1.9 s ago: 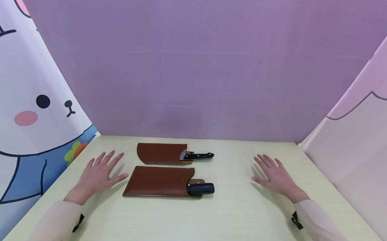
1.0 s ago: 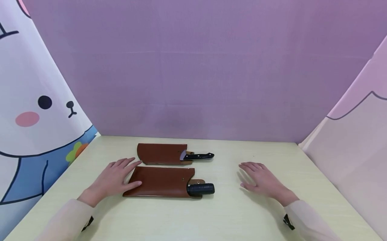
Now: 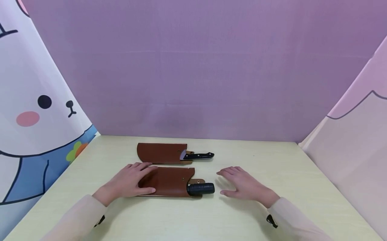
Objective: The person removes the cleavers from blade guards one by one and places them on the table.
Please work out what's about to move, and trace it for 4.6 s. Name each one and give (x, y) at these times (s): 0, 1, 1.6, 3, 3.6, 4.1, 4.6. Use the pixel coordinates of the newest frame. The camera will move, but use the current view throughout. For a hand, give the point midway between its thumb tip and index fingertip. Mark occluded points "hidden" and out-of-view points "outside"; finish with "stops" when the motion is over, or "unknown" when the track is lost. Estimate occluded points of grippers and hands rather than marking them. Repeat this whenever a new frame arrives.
right hand: (218, 183) (196, 189) (193, 191) (192, 191) (194, 190) stops

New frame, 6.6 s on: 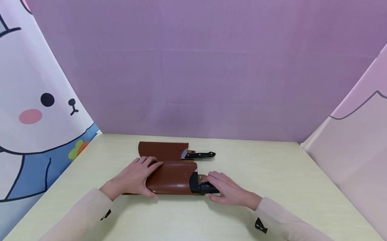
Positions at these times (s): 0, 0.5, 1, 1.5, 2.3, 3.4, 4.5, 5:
black-bladed cleaver: (199, 187) (199, 186) (198, 185) (200, 184) (202, 184) (204, 185) (207, 185) (210, 185)
large brown leather blade guard: (163, 179) (162, 179) (161, 179) (159, 179) (158, 179) (155, 180) stops
left hand: (159, 179) (158, 180) (157, 180) (156, 180) (154, 181) (152, 182) (149, 182) (149, 181)
right hand: (204, 190) (206, 191) (208, 191) (212, 191) (216, 191) (220, 193) (227, 193) (231, 193)

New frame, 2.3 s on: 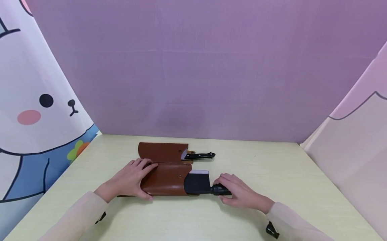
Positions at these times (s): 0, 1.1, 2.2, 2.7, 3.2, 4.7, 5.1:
black-bladed cleaver: (202, 185) (204, 186) (207, 186) (210, 186) (212, 185) (218, 184) (224, 183)
left hand: (154, 181) (152, 183) (149, 182) stops
right hand: (216, 192) (220, 194) (227, 194) (230, 194) (234, 193) (244, 194) (250, 193)

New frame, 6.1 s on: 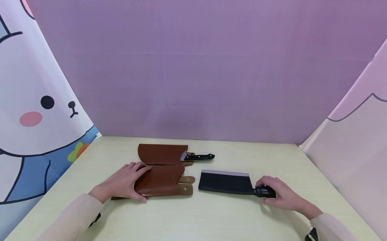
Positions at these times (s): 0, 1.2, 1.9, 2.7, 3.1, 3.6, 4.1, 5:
left hand: (148, 183) (150, 183) (150, 184) (150, 184) (151, 178) (152, 171) (155, 164) (161, 153)
right hand: (259, 194) (259, 193) (258, 191) (257, 190) (253, 182) (238, 174) (223, 166) (204, 155)

